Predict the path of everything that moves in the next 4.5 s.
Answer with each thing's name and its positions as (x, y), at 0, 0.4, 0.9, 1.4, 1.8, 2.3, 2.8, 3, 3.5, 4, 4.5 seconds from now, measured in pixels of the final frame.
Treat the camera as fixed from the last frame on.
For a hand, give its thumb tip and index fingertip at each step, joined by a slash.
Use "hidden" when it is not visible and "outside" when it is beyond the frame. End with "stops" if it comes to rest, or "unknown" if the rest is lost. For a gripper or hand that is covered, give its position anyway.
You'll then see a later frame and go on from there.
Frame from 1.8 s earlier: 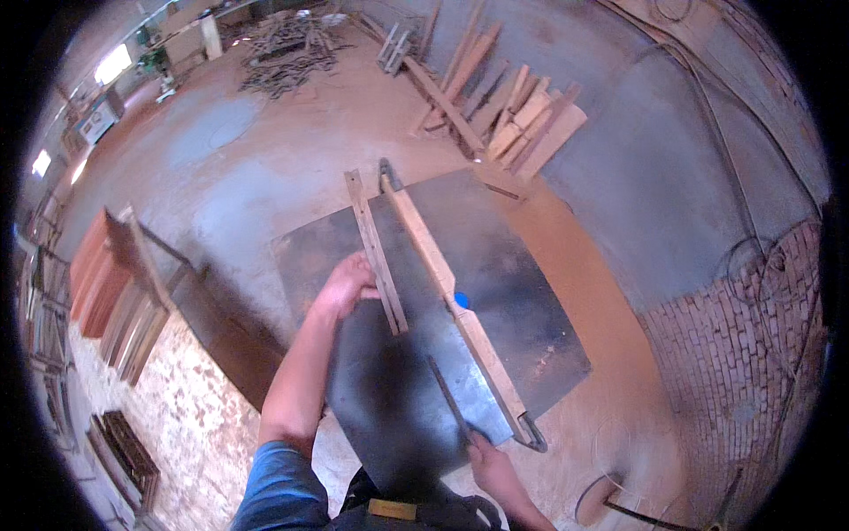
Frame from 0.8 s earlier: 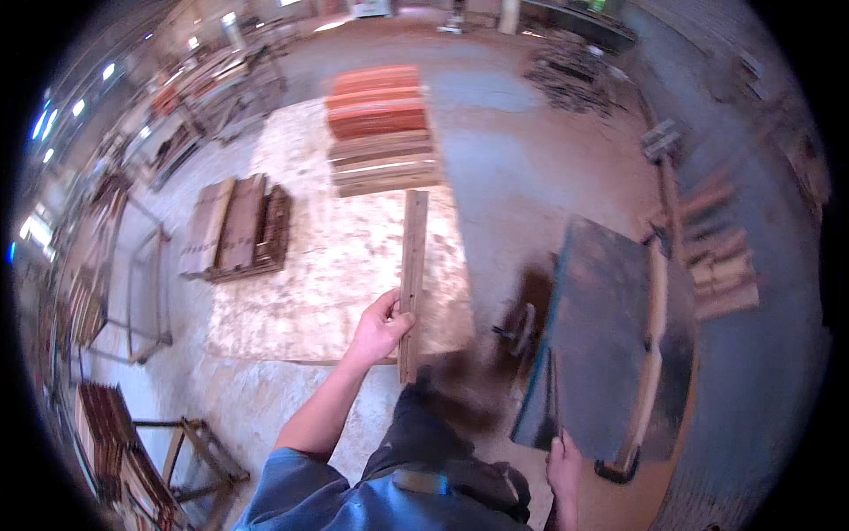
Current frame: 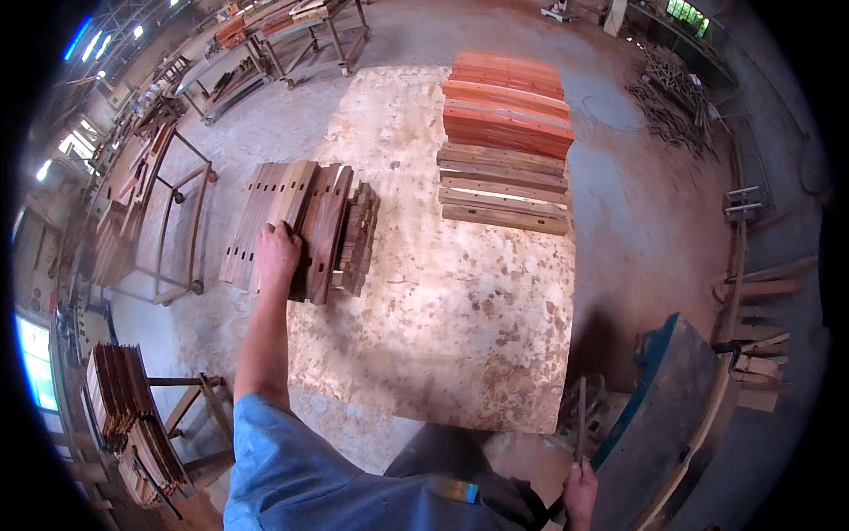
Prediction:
thin dark wooden push stick: (581, 422) (572, 420) (575, 452) (580, 449) (581, 443) (603, 465) (589, 529) outside outside outside outside
dark brown wooden slat with holes: (503, 177) (503, 177) (503, 177) (503, 177) (500, 187) (557, 268) (605, 462) (614, 507) (623, 520) (619, 510) (625, 500)
left hand: (292, 238)/(283, 232) (399, 216)/(400, 194) (495, 194)/(489, 165) (507, 192)/(496, 162) (491, 193)/(492, 175) (536, 252)/(550, 242) (594, 457)/(610, 460) (610, 501)/(622, 500) (626, 509)/(638, 506) (622, 509)/(628, 489) (628, 500)/(629, 483)
right hand: (574, 466)/(575, 458) (565, 465)/(568, 459) (561, 489)/(563, 486) (565, 484)/(568, 481) (566, 482)/(570, 479) (579, 495)/(570, 498) outside outside outside outside outside

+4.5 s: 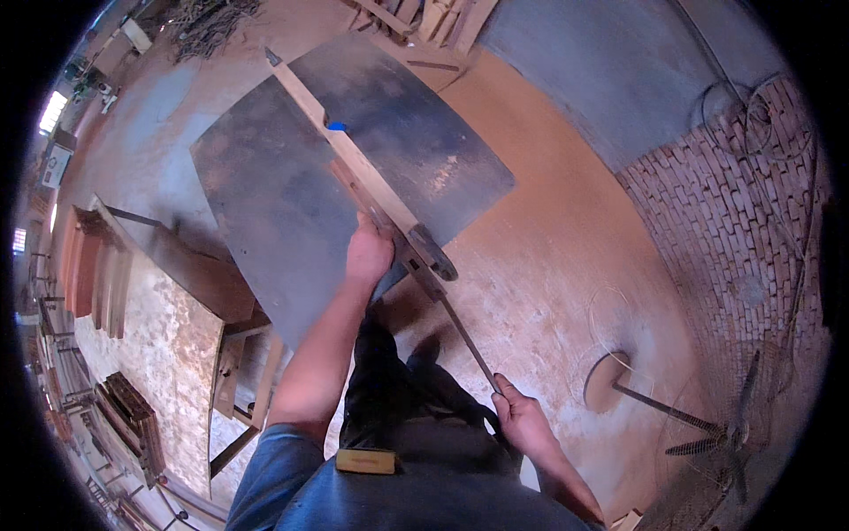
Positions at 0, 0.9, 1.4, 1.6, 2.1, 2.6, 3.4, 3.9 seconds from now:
thin dark wooden push stick: (470, 342) (397, 240) (359, 194) (339, 177) (346, 231) (366, 274) (237, 310) (229, 310)
dark brown wooden slat with holes: (385, 228) (332, 155) (309, 122) (298, 109) (281, 115) (197, 254) (119, 424) (124, 426)
left hand: (385, 224)/(366, 218) (327, 146)/(322, 149) (303, 114)/(299, 120) (294, 103)/(290, 108) (278, 120)/(286, 118) (204, 275)/(204, 260) (128, 427)/(128, 432) (115, 377)/(104, 374)
right hand: (495, 397)/(498, 379) (423, 292)/(429, 279) (379, 239)/(388, 229) (358, 210)/(366, 198) (369, 280)/(377, 265) (399, 323)/(403, 304) (264, 349)/(272, 326) (246, 350)/(254, 331)

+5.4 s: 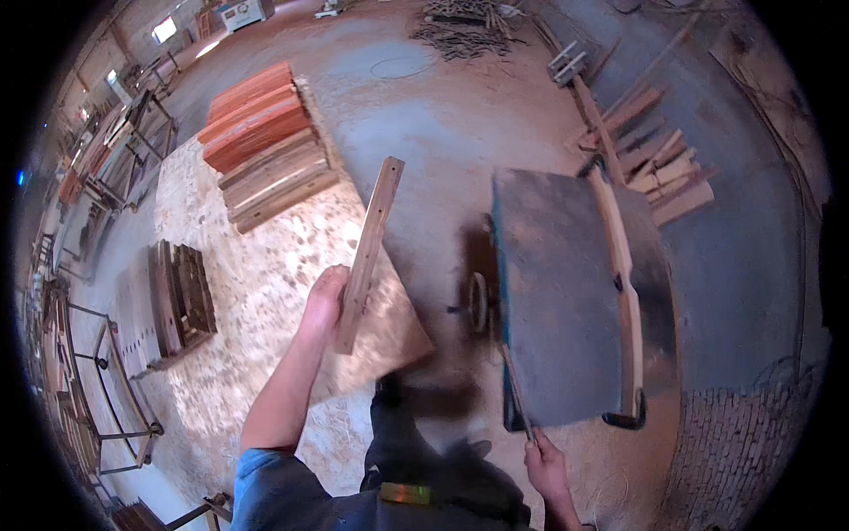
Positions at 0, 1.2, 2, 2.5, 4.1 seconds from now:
thin dark wooden push stick: (516, 394) (601, 473) (599, 456) (607, 420) (583, 373)
wooden slat with pale edge stripe: (369, 255) (587, 353) (590, 350) (585, 313) (479, 290)
left hand: (348, 271)/(355, 277) (599, 361)/(585, 350) (599, 355)/(587, 343) (593, 312)/(582, 303) (482, 307)/(479, 302)
right hand: (530, 445)/(534, 430) (593, 515)/(597, 503) (598, 497)/(599, 486) (607, 460)/(606, 450) (587, 417)/(590, 403)

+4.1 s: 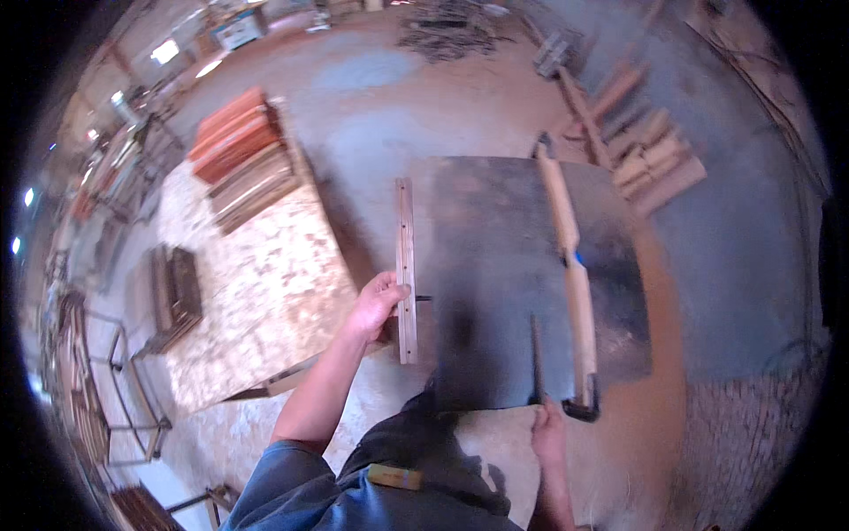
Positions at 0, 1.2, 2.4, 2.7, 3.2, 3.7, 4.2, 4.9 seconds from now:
thin dark wooden push stick: (537, 361) (451, 307) (433, 323) (433, 313) (469, 353) (549, 437) (566, 472) (553, 476)
wooden slat with pale edge stripe: (406, 271) (160, 288) stops
tan wooden slat with holes: hidden (242, 172) (246, 174) (245, 177) (274, 215) (390, 319) (538, 378) (559, 362)
left hand: (406, 286)/(406, 282) (162, 296)/(159, 293) (239, 187)/(238, 181) (237, 192)/(237, 188) (270, 237)/(275, 240) (375, 319)/(397, 318) (532, 384)/(537, 369) (556, 363)/(544, 350)
right hand: (541, 409)/(547, 393) (456, 359)/(461, 351) (416, 360)/(440, 362) (421, 356)/(445, 351) (473, 408)/(484, 394) (542, 488)/(550, 473) (551, 517)/(560, 504) (547, 517)/(555, 503)

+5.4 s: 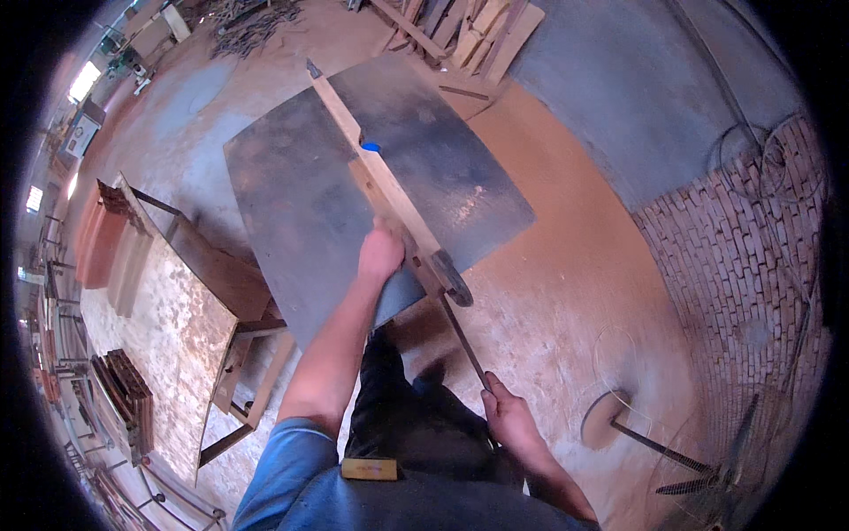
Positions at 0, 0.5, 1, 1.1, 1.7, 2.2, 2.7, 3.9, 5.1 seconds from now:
thin dark wooden push stick: (464, 342) (434, 292) (396, 230) (386, 217) (360, 220) (408, 246) (325, 265) (267, 300) (383, 255)
tan wooden slat with holes: (394, 228) (372, 192) (348, 151) (343, 141) (319, 120) (210, 305) (113, 393) (121, 395) hidden
wooden slat with cream streaks: (139, 274) (139, 274) (139, 274) (139, 274) (139, 274) (139, 274) (139, 274) (142, 275) (189, 320)
left hand: (397, 230)/(383, 228) (369, 188)/(364, 193) (343, 145)/(342, 150) (338, 138)/(337, 142) (327, 127)/(330, 129) (212, 321)/(216, 317) (128, 404)/(127, 407) (136, 287)/(132, 282) (184, 339)/(166, 321)
right hand: (486, 395)/(490, 380) (454, 342)/(461, 327) (414, 277)/(421, 265) (404, 264)/(412, 252) (381, 262)/(389, 252) (440, 288)/(445, 274) (359, 303)/(361, 289) (271, 344)/(285, 327) (388, 335)/(392, 337)

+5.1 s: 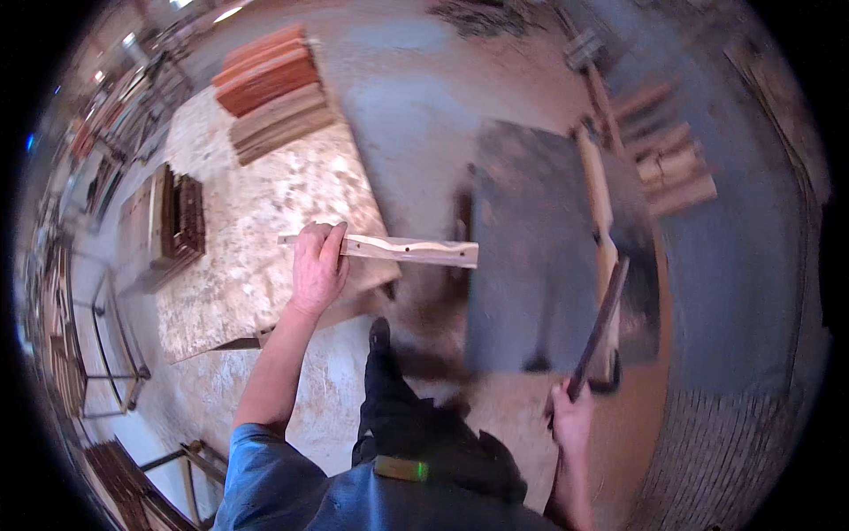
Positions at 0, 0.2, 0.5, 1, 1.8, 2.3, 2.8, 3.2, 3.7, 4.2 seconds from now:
thin dark wooden push stick: (598, 329) (618, 348) (586, 396) (589, 421) (560, 437) (571, 418) (578, 382) (586, 331) (586, 279) (561, 285)
wooden slat with cream streaks: (379, 248) (498, 340) (553, 378) (572, 382) (592, 330) (592, 309) (588, 272) (587, 232) (578, 192) (557, 165)
left hand: (340, 254)/(342, 224) (440, 315)/(461, 296) (530, 360)/(550, 349) (550, 398)/(549, 374) (576, 327)/(561, 308) (576, 311)/(563, 300) (575, 275)/(561, 266) (574, 233)/(562, 230) (569, 194)/(560, 192) (553, 188)/(542, 187)
right hand: (558, 386)/(561, 389) (572, 401)/(579, 383) (555, 442)/(560, 429) (554, 445)/(554, 441) (553, 486)/(558, 471) (567, 466)/(568, 453) (577, 429)/(578, 417) (584, 380)/(583, 370) (585, 324)/(585, 319) (565, 332)/(569, 321)

